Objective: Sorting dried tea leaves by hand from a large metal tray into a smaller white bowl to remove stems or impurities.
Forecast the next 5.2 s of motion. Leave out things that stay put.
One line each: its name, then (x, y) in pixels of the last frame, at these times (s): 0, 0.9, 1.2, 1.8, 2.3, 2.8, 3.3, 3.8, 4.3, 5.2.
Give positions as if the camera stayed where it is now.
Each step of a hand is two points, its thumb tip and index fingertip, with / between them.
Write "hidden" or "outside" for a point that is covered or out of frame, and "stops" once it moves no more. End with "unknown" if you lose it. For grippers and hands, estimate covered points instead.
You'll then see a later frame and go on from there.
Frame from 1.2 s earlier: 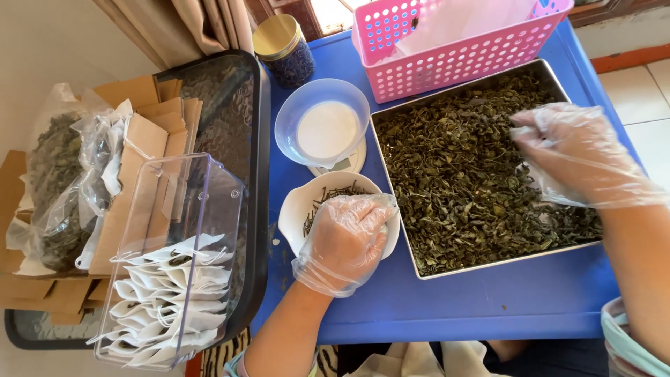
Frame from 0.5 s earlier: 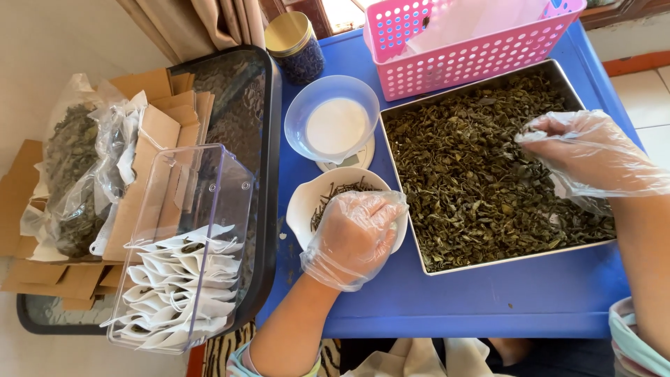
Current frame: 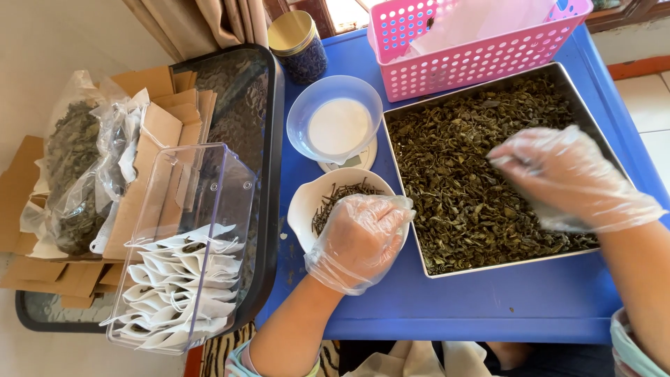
dried tea stem: hidden hidden (466, 175) (441, 226) hidden hidden hidden hidden hidden hidden
dried tea leaf with stem: hidden hidden hidden hidden hidden (472, 180) (477, 181) (442, 234) (442, 248) hidden
left hand: (396, 222)/(409, 210) (404, 229)/(418, 215) (408, 231)/(425, 216) (424, 243)/(442, 228) (365, 206)/(377, 195) (355, 204)/(379, 191) (349, 206)/(375, 199) (441, 240)/(446, 220) (446, 247)/(419, 258) (373, 212)/(384, 215)
right hand: (499, 160)/(491, 153) (483, 189)/(469, 177) (480, 181)/(471, 183) (460, 231)/(446, 235) (482, 169)/(476, 170) (478, 176)/(475, 187) (485, 182)/(485, 193) (445, 241)/(441, 234) (446, 254)/(450, 251) (469, 191)/(503, 194)

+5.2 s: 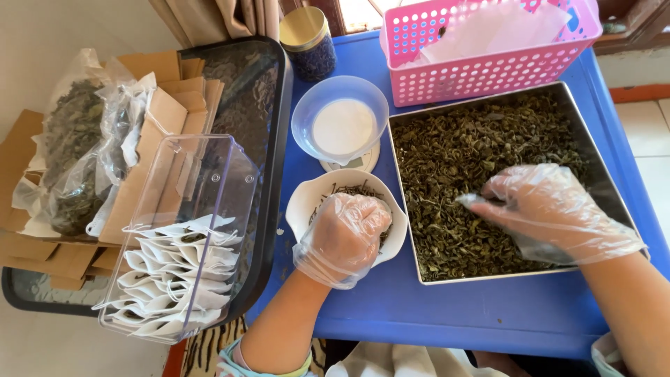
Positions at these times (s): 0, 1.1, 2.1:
left hand: (373, 216)/(383, 220) (473, 295)/(454, 290) (482, 237)/(497, 191)
right hand: (468, 202)/(500, 208) (419, 216)/(466, 164) (494, 220)/(491, 213)

